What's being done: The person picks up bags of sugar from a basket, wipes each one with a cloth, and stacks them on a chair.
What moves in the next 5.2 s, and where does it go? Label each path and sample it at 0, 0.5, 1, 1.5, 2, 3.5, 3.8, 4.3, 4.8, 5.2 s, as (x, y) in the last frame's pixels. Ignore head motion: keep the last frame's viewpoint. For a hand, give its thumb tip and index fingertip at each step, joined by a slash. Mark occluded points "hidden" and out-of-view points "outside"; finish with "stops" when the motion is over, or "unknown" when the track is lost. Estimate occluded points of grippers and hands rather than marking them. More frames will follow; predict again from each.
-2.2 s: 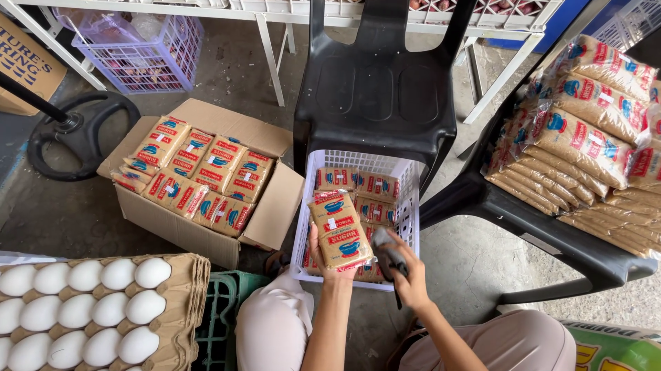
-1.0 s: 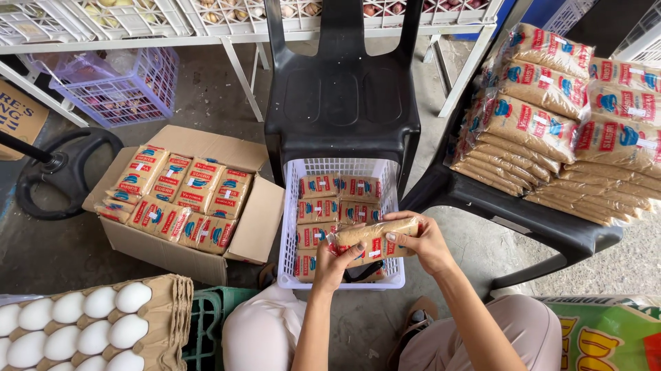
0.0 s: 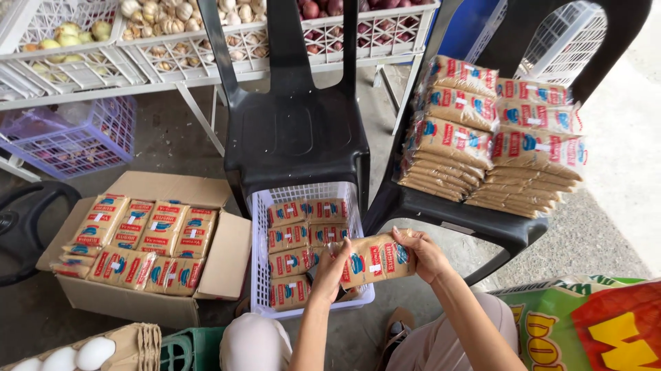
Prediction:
bag of brown sugar: (376, 259) (419, 198) (448, 127) (443, 138) (440, 138) hidden hidden hidden hidden hidden
gray and yellow cloth: (333, 284) (333, 284) (333, 284) (333, 284) (333, 284) (326, 288) (330, 281) (332, 267) stops
left hand: (347, 253)/(345, 263) (393, 182)/(399, 186) (438, 106)/(429, 118) (433, 115)/(422, 115) (424, 112)/(417, 109) (316, 284)/(310, 284) (319, 279)/(317, 281) (295, 241)/(274, 226) (298, 238)/(286, 218) (279, 246)/(277, 217)
right hand: (396, 230)/(389, 237) (469, 195)/(456, 190) (496, 118)/(508, 101) (487, 131)/(492, 119) (471, 160)/(481, 114) (322, 294)/(322, 277) (312, 297)/(323, 273) (326, 262)/(329, 261) stops

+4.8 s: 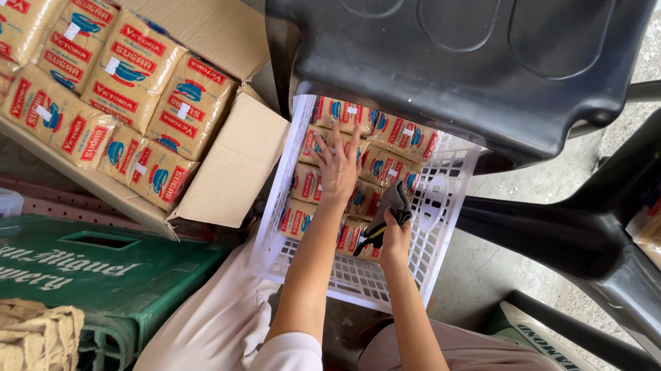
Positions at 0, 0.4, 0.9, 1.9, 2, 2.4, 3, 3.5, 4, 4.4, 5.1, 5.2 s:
bag of brown sugar: (333, 150) (333, 153) (394, 225) (405, 339) (403, 348) (410, 337) (419, 251) (422, 269) (449, 292) (417, 270) (364, 291) (354, 289)
gray and yellow cloth: (388, 212) (383, 217) (412, 287) outside outside hidden outside outside outside outside outside outside
left hand: (360, 162)/(357, 127) (332, 172)/(349, 130) (362, 263)/(358, 219) outside outside outside/(500, 330) (373, 325)/(438, 277) outside/(433, 272) outside/(435, 309) (403, 360)/(431, 283) (336, 313)/(391, 277) (331, 301)/(383, 270)
right hand: (390, 210)/(394, 209) (385, 211)/(388, 206) (467, 262)/(420, 230) outside/(614, 332) outside/(645, 339) outside outside (449, 335)/(436, 298) outside/(479, 337) outside outside/(347, 366) outside

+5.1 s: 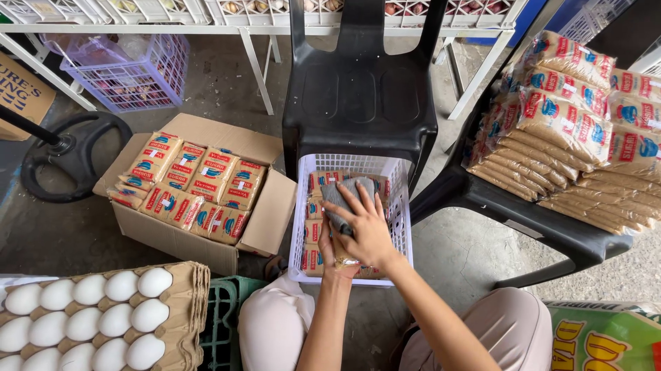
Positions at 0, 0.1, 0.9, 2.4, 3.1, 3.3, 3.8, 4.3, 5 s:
bag of brown sugar: (344, 232) (340, 237) (347, 227) (406, 249) (577, 144) (641, 100) (643, 79) (633, 87) (632, 81)
gray and yellow cloth: (348, 201) (347, 207) (376, 265) (363, 263) stops
left hand: (325, 216)/(343, 197) (323, 218)/(341, 200) (332, 220)/(345, 207) (388, 228)/(389, 231) (551, 118)/(558, 125) (615, 85)/(615, 82) (621, 69)/(608, 56) (618, 74)/(610, 60) (610, 92)/(610, 66)
right hand: (334, 228)/(325, 202) (333, 234)/(324, 210) (388, 235)/(376, 230) (425, 235)/(419, 234) (645, 146)/(625, 145) outside outside outside (644, 97)/(658, 69)

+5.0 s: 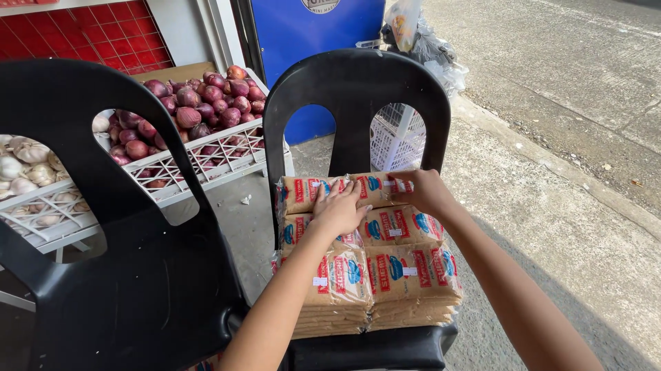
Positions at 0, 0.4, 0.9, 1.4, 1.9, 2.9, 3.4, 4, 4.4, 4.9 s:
left hand: (367, 204)/(357, 179) (367, 217)/(362, 206) outside outside outside outside outside outside outside outside
right hand: (393, 199)/(389, 173) (389, 202)/(390, 181) outside outside outside outside outside outside outside outside

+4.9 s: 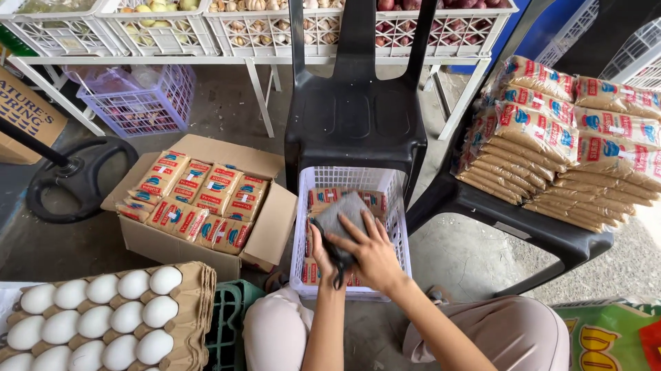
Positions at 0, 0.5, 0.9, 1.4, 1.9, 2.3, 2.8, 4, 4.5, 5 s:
bag of brown sugar: (333, 227) (344, 227) (368, 239) (356, 229) (341, 242) (344, 231) (336, 238) (391, 237) (402, 246) (542, 173)
gray and yellow cloth: (342, 224) (388, 268) (394, 255) (364, 256) (349, 216) (352, 261) (381, 254) hidden (399, 230) (399, 230)
left hand: (311, 226)/(331, 208) (312, 221)/(332, 206) (370, 230)/(359, 217) (325, 229)/(363, 221) (318, 234)/(339, 213) (312, 234)/(345, 221) (301, 240)/(323, 219) (370, 231)/(368, 233) (377, 229)/(375, 243) (507, 169)/(504, 165)
right hand: (352, 262)/(327, 229) (394, 283)/(381, 254) (393, 244)/(383, 239) (377, 270)/(367, 243) (347, 238)/(335, 208) (366, 295)/(340, 262) (387, 279)/(377, 247) (413, 228)/(404, 227) (431, 234)/(418, 234) (591, 172)/(575, 164)

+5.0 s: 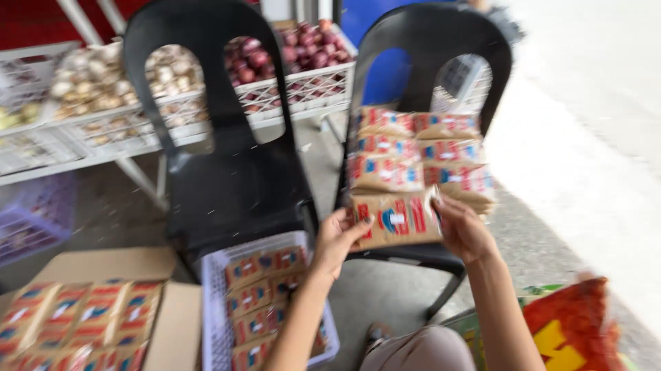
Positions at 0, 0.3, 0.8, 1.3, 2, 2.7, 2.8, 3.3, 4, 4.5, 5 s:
bag of brown sugar: (396, 218) (439, 128) (444, 140) (447, 146) stops
bag of brown sugar: (244, 365) (244, 365) (244, 365) (244, 365) (244, 365) (244, 365) (244, 365) (244, 365) (244, 365) (250, 359) (244, 304)
gray and yellow cloth: (298, 306) (298, 306) (298, 306) (298, 306) (298, 306) (298, 306) (298, 306) (298, 312) (301, 303) (287, 322) (291, 275)
left hand: (369, 221)/(368, 215) (414, 119)/(416, 120) (421, 130)/(423, 136) (420, 140)/(430, 121) (421, 149)/(429, 127) (311, 242)/(313, 238) (281, 271)/(285, 267) (280, 362)/(272, 354) (274, 351)/(270, 336) (267, 341)/(265, 341) (235, 286)/(237, 287)
right hand: (438, 201)/(426, 197) (511, 107)/(493, 105) (488, 129)/(490, 118) (479, 131)/(481, 127) (466, 151)/(465, 134) (365, 222)/(363, 215) (340, 255)/(336, 247) (296, 340)/(295, 320) (296, 314)/(301, 303) (311, 293)/(294, 296) (297, 268)/(285, 265)

